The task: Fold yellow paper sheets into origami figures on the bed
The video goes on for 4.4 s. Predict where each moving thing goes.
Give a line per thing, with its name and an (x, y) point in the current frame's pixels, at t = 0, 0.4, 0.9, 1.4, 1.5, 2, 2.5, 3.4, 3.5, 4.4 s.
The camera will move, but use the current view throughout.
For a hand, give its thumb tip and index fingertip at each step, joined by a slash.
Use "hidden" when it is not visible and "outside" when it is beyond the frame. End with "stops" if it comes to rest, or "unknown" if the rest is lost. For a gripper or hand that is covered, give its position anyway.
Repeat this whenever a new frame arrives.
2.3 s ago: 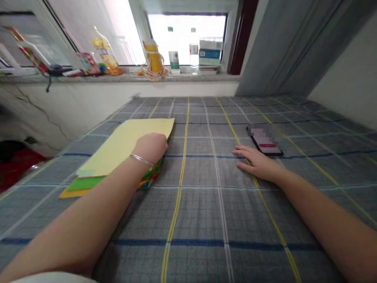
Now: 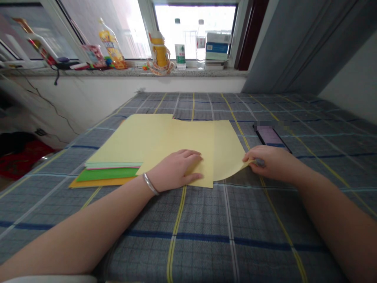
yellow paper sheet: (214, 147) (216, 146) (220, 146) (227, 144) (229, 144) (227, 146) (228, 148) (227, 146) (224, 147) (225, 154)
yellow paper sheet: (168, 147) (169, 146) (172, 146) (175, 145) (172, 143) (150, 139) (142, 138) stops
left hand: (202, 176)/(204, 161) (204, 192)/(210, 161) (205, 187)/(210, 160) (194, 170)/(203, 158) (189, 163)/(196, 152) (168, 155)/(172, 155) (176, 163)/(181, 150) (203, 167)/(212, 167) (202, 163)/(209, 165) (201, 157)/(202, 148)
right hand: (252, 163)/(245, 163) (241, 174)/(231, 169) (244, 171)/(241, 169) (247, 167)/(243, 169) (249, 167)/(244, 169) (246, 169)/(242, 169) (240, 175)/(235, 174) (255, 174)/(246, 166) (255, 171)/(245, 162) (246, 153)/(247, 155)

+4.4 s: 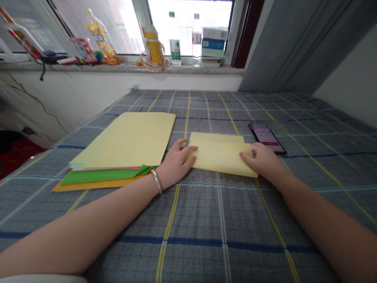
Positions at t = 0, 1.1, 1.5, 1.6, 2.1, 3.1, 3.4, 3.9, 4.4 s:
yellow paper sheet: (220, 154) (221, 151) (224, 157) (225, 161) (224, 167) stops
left hand: (195, 157)/(197, 148) (194, 152)/(194, 145) (193, 155)/(196, 147) (194, 156)/(192, 143) (194, 157)/(194, 143) (193, 150)/(193, 144) stops
right hand: (241, 152)/(242, 155) (240, 145)/(240, 144) (241, 152)/(237, 151) (243, 156)/(239, 154) (242, 157)/(243, 159) (241, 151)/(243, 142) stops

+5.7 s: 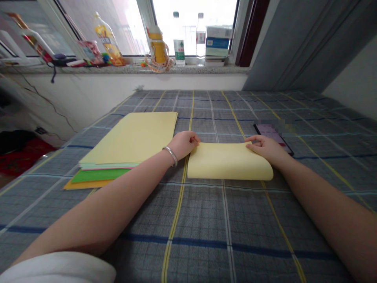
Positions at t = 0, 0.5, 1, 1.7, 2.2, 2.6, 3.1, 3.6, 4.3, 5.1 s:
left hand: (196, 145)/(199, 145) (195, 141)/(200, 141) (196, 141)/(200, 142) (214, 152)/(209, 148) (222, 163)/(216, 147) (220, 161)/(218, 147) (225, 169)/(224, 149) (228, 174)/(226, 151) (230, 177)/(226, 152) (230, 180)/(224, 149)
right hand: (246, 146)/(243, 144) (242, 142)/(240, 142) (242, 142)/(240, 142) (242, 142)/(239, 142) (241, 142)/(239, 142) (242, 142)/(240, 142) (242, 142)/(239, 142) (242, 142)/(239, 141) (242, 140)/(241, 136) (226, 176)/(220, 151)

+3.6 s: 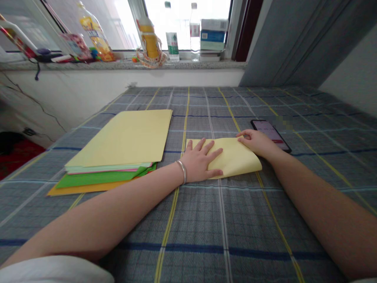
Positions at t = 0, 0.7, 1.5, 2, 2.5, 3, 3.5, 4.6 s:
yellow paper sheet: (224, 158) (223, 158) (219, 159) (219, 159) (219, 159) (219, 158) (219, 159) (218, 146)
left hand: (224, 173)/(223, 150) (227, 176)/(223, 150) (226, 180)/(220, 147) (216, 181)/(218, 149) (200, 182)/(208, 151) (188, 183)/(202, 150) (183, 184)/(199, 149) (214, 163)/(212, 163)
right hand: (239, 139)/(236, 139) (239, 138)/(238, 133) (222, 176)/(216, 150) (226, 179)/(221, 147) (239, 180)/(232, 148) (248, 180)/(238, 146) (254, 178)/(244, 146) (223, 163)/(224, 165)

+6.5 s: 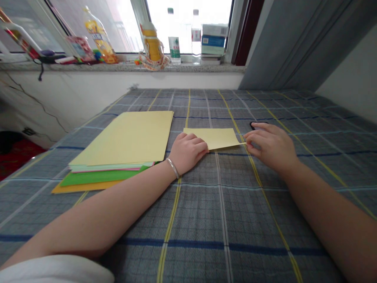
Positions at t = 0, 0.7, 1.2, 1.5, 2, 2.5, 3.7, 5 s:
yellow paper sheet: (213, 138) (213, 141) (214, 141) (217, 141) (223, 141) (228, 141) (229, 145) (223, 147)
left hand: (209, 150)/(205, 151) (213, 152)/(211, 153) (215, 154)/(208, 156) (209, 150)/(205, 153) (199, 146)/(198, 149) (198, 147)/(196, 149) (201, 148)/(197, 143) (211, 151)/(211, 140)
right hand: (248, 143)/(247, 146) (227, 155)/(227, 157) (223, 158)/(224, 161) (228, 158)/(228, 161) (237, 156)/(238, 159) (244, 158)/(249, 160) (248, 168)/(234, 156) (235, 153)/(233, 154)

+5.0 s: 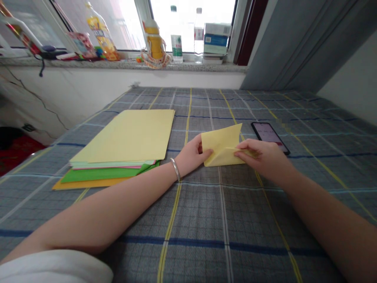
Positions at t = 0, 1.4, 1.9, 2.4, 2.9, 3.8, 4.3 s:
yellow paper sheet: (224, 147) (226, 160) (241, 149) (231, 157) (230, 160) (227, 154) (227, 154)
left hand: (212, 150)/(212, 140) (220, 153)/(214, 163) (219, 152)/(219, 155) (220, 152)/(220, 144) (222, 154)/(221, 149) (209, 140)/(205, 138) (210, 143)/(210, 135)
right hand: (236, 152)/(235, 153) (232, 151)/(232, 151) (251, 137)/(251, 136) (237, 147)/(237, 149) (234, 149)/(233, 149) (241, 143)/(240, 140) (240, 142)/(240, 140)

